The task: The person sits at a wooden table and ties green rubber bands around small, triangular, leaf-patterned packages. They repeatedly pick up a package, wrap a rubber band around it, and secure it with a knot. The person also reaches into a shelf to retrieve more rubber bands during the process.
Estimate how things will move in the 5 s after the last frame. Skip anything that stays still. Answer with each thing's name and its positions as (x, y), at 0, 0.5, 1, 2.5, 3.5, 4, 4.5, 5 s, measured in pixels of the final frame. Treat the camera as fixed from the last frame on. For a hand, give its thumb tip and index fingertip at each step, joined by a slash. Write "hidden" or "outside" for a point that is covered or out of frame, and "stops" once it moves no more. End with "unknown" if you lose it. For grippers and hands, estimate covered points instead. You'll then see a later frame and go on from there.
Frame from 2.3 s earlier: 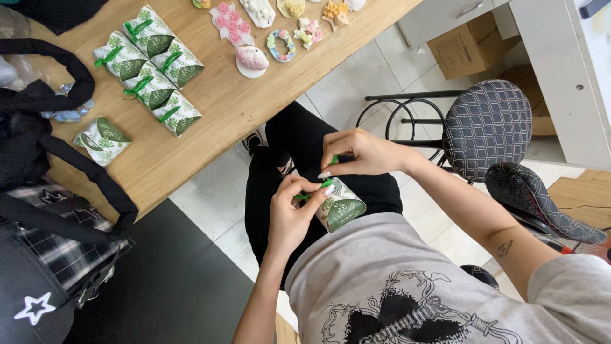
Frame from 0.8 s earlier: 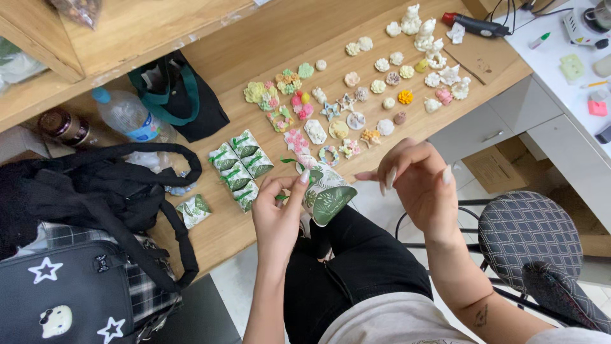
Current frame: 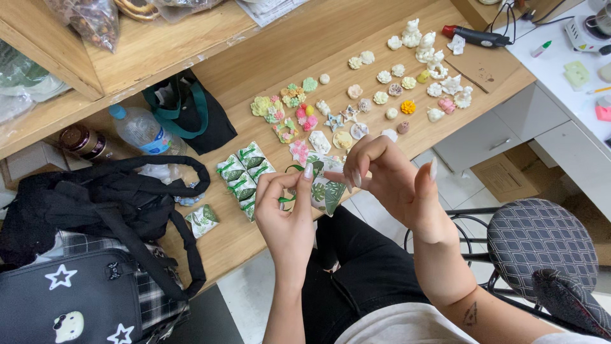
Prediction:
green and white leaf-patterned gift box: (325, 186) (327, 184) (322, 186) (296, 195) (285, 197) (289, 198) (283, 187) (279, 187)
green ribbon: (295, 172) (299, 170) (298, 170) (287, 176) (267, 175) (278, 171) (268, 157) (263, 161)
left hand: (307, 174)/(304, 181) (310, 173)/(307, 179) (309, 171)/(306, 178) (282, 173)/(278, 180) (271, 189)/(265, 188) (275, 183)/(271, 180) (263, 167)/(258, 162) (249, 163)/(237, 160)
right hand: (438, 162)/(363, 176) (431, 165)/(360, 176) (395, 148)/(340, 163) (305, 187)/(304, 174) (278, 170)/(284, 165) (272, 162)/(268, 155) (273, 136)/(274, 126) (311, 128)/(296, 133)

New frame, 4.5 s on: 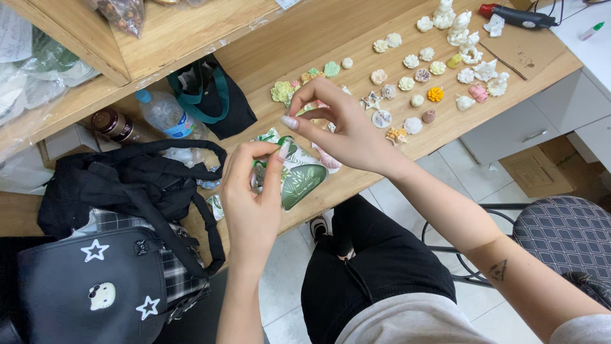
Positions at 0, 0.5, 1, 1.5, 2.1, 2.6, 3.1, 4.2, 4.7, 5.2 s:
green and white leaf-patterned gift box: (301, 176) (296, 175) (291, 174) (297, 173) (296, 175) (293, 177) (297, 185) (267, 141) (239, 96) (225, 103)
green ribbon: (285, 145) (281, 149) (280, 151) (282, 151) (295, 156) (287, 155) (288, 155) (254, 103) (214, 53) (203, 52)
left hand: (280, 155)/(276, 150) (267, 151)/(255, 148) (268, 152)/(251, 148) (274, 150)/(261, 145) (269, 149)/(252, 142) (273, 154)/(257, 147) (270, 158)/(254, 141) (242, 108)/(219, 80) (204, 70)/(179, 47) (178, 68)/(157, 43)
right hand: (291, 124)/(292, 113) (331, 115)/(315, 120) (332, 121)/(307, 123) (311, 149)/(301, 141) (336, 151)/(331, 115) (301, 163)/(308, 152) (306, 154)/(313, 141) (253, 97)/(247, 83) (216, 47)/(202, 28) (240, 54)/(223, 30)

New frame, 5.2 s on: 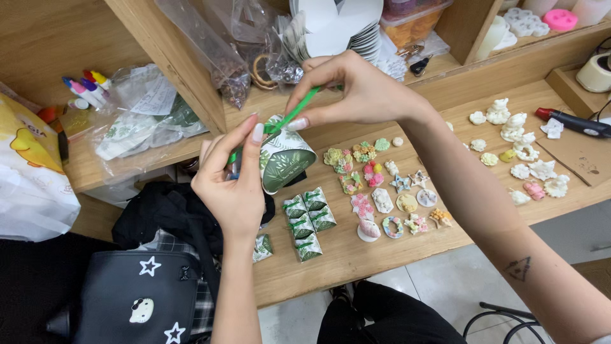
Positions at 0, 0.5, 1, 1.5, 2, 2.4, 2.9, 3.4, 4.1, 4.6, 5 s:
green and white leaf-patterned gift box: (284, 158) (293, 167) (289, 159) (308, 156) (289, 147) (289, 145) (287, 137) (286, 130) (280, 128) stops
green ribbon: (277, 125) (280, 131) (272, 120) (292, 115) (275, 113) (281, 108) (266, 94) (244, 96) (268, 118) (263, 118) (269, 116)
left hand: (260, 133)/(251, 118) (265, 140)/(257, 124) (257, 128)/(241, 108) (278, 123)/(264, 104) (270, 120)/(256, 101) (273, 115)/(275, 97) (279, 104)/(282, 93) (272, 90)/(264, 81) (270, 107)/(270, 104) stops
right hand: (301, 129)/(292, 113) (291, 122)/(289, 111) (282, 109)/(282, 107) (303, 98)/(304, 98) (281, 107)/(282, 110) (284, 104)/(281, 105) (266, 96)/(258, 98) (257, 68)/(250, 71) (291, 127)/(282, 94) (294, 124)/(279, 108) (284, 110)/(301, 101)

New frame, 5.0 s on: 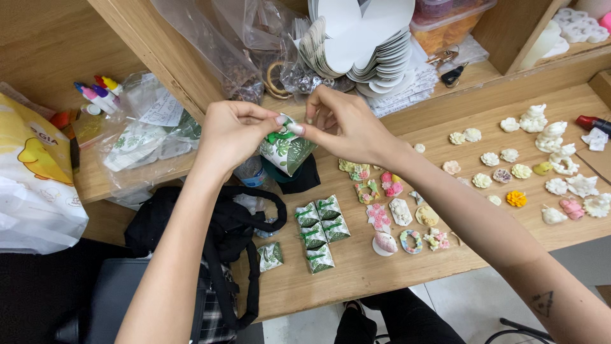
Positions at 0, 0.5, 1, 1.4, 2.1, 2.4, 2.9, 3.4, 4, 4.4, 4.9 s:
green and white leaf-patterned gift box: (286, 149) (291, 145) (290, 147) (286, 150) (289, 145) (290, 146) (288, 145) (283, 133) (282, 125) (278, 124) (277, 119)
green ribbon: (280, 135) (287, 126) (292, 135) (292, 132) (291, 126) (292, 125) (292, 124) (292, 116) (279, 109) (259, 111) (273, 105)
left hand: (278, 122)/(276, 118) (284, 121)/(281, 117) (282, 122)/(283, 117) (285, 124)/(283, 118) (284, 127)/(281, 120) (284, 128)/(283, 120) (284, 129)/(284, 113) (297, 132)/(276, 114) (297, 123)/(294, 112) (297, 128)/(291, 122) (294, 125)/(291, 118)
right hand: (296, 131)/(315, 118) (322, 122)/(326, 100) (310, 122)/(294, 98) (289, 146)/(296, 110) (308, 123)/(304, 116) (307, 122)/(303, 117) (305, 125)/(308, 120) (303, 119)/(308, 115) (307, 117)/(305, 116) (279, 109)/(272, 92) (265, 82)/(267, 81)

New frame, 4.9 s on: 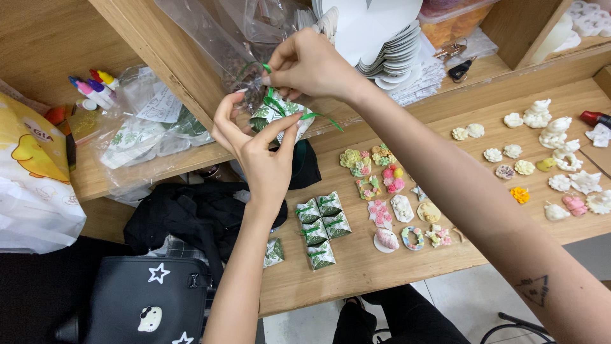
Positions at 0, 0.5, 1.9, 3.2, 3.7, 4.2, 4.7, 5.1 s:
green and white leaf-patterned gift box: (281, 118) (281, 117) (266, 115) (266, 129) (265, 130) (260, 140) (263, 140) (267, 138)
green ribbon: (277, 103) (286, 106) (273, 111) (265, 123) (261, 125) (245, 127) (247, 124) (254, 118)
left hand: (298, 124)/(296, 117) (281, 124)/(283, 115) (282, 130)/(281, 119) (262, 146)/(262, 133) (251, 136)/(238, 131) (242, 133)/(221, 127) (252, 132)/(246, 131) (252, 126)/(249, 125)
right hand: (267, 80)/(270, 78) (305, 111)/(300, 105) (297, 101)/(295, 97) (273, 121)/(263, 111) (274, 123)/(259, 113) (265, 133)/(255, 121) (260, 115)/(252, 105) (268, 137)/(262, 113)

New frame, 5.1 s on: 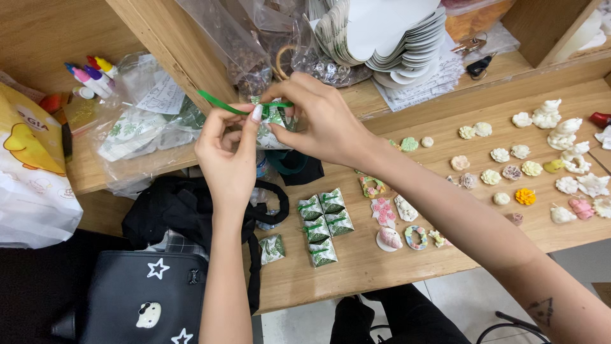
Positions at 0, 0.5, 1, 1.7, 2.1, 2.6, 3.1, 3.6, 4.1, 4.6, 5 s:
green and white leaf-patterned gift box: (272, 128) (270, 127) (268, 125) (268, 126) (267, 125) (257, 127) (259, 137) (264, 140) stops
green ribbon: (258, 106) (258, 110) (260, 107) (260, 117) (260, 119) (250, 124) (243, 131) (240, 135) (245, 124) (250, 130) (248, 132)
left hand: (256, 114)/(252, 113) (254, 113)/(251, 106) (254, 111)/(252, 106) (257, 128)/(251, 111) (257, 132)/(250, 115) (252, 129)/(224, 113) (241, 136)/(217, 128) (235, 136)/(210, 133) (243, 141)/(242, 135) (260, 153)/(254, 143) (259, 153)/(252, 142)
right hand: (273, 127)/(267, 100) (270, 125)/(272, 108) (275, 118)/(277, 104) (274, 127)/(276, 117) (276, 132)/(275, 118) (270, 136)/(244, 101) (253, 124)/(241, 113) (249, 124)/(239, 119) (247, 106)/(243, 98) (247, 99)/(247, 101) (231, 112)/(227, 103)

